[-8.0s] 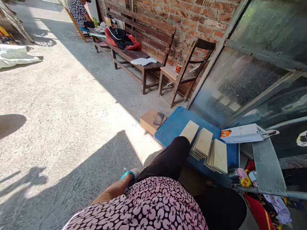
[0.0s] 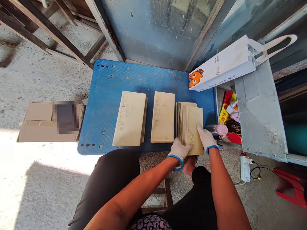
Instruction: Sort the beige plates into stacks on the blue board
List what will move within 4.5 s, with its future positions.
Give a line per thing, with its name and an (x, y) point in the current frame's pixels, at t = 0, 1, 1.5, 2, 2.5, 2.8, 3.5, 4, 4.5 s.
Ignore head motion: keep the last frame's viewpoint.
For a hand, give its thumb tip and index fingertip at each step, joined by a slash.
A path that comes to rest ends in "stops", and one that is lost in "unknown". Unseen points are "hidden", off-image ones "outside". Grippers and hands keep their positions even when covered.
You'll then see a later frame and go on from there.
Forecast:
bundle of beige plates: (194, 130) (194, 130) (198, 131) (196, 137) (198, 153) (187, 171) (182, 164) (178, 159) (179, 157)
left hand: (191, 146)/(182, 142) (193, 145)/(189, 144) (194, 150)/(189, 150) (201, 133)/(196, 127) (192, 168)/(189, 159) (184, 181)/(185, 171) (179, 169)/(178, 156) (177, 160)/(179, 158) (176, 152)/(178, 154)

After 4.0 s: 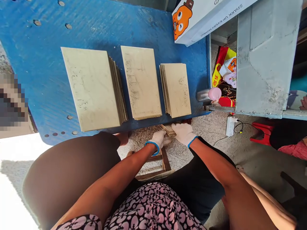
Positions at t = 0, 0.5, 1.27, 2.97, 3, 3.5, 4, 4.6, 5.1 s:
left hand: (167, 132)/(170, 130) (166, 124)/(168, 126) (165, 123)/(167, 126) (178, 96)/(171, 90) (178, 96)/(171, 90) (179, 98)/(170, 90) (181, 99)/(170, 91) (180, 99)/(167, 89) (180, 96)/(168, 88)
right hand: (176, 134)/(174, 128) (173, 131)/(172, 125) (173, 129)/(171, 127) (181, 92)/(179, 93) (181, 92)/(179, 93) (181, 90)/(179, 89) (184, 90)/(182, 90) (187, 85)/(186, 89) (189, 84)/(185, 93)

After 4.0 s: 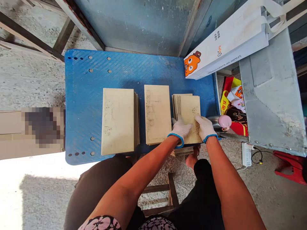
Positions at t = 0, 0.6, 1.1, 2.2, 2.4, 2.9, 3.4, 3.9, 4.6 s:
bundle of beige plates: (190, 119) (190, 118) (191, 119) outside outside outside (174, 182) (173, 166) (174, 168)
left hand: (193, 125)/(181, 116) (191, 125)/(178, 115) (191, 122)/(180, 114) (205, 217)/(198, 182) (190, 219)/(186, 195) (175, 222)/(182, 207) (164, 207)/(165, 192) (168, 207)/(169, 193) (168, 204)/(170, 191)
right hand: (195, 116)/(193, 116) (198, 113)/(197, 115) (199, 111)/(195, 119) unknown

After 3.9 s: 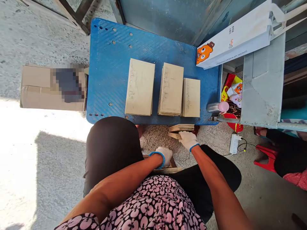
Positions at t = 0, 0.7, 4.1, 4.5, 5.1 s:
bundle of beige plates: (192, 98) (192, 98) (215, 107) (200, 139) (188, 158)
left hand: (168, 164)/(169, 157) (168, 163)/(169, 156) (212, 113)/(207, 103) (205, 143)/(199, 131) (182, 164)/(181, 157)
right hand: (179, 141)/(179, 136) (183, 133)/(181, 132) unknown

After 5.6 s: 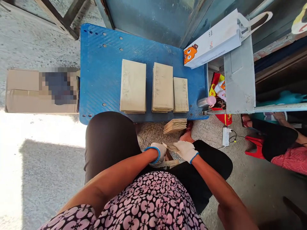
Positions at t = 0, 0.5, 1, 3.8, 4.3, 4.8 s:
bundle of beige plates: (173, 148) (171, 137) (171, 133) (176, 131) stops
bundle of beige plates: (181, 95) (181, 95) (181, 95) (182, 92) (195, 95) (204, 124)
left hand: (161, 160)/(162, 153) (163, 162)/(164, 156) (165, 161)/(167, 155) (180, 105)/(178, 103) (193, 110)/(188, 111) (211, 125)/(203, 116)
right hand: (176, 152)/(174, 147) (175, 141)/(174, 138) (175, 136)/(175, 134) (188, 94)/(186, 102) (203, 98)/(197, 104) (208, 129)/(201, 133)

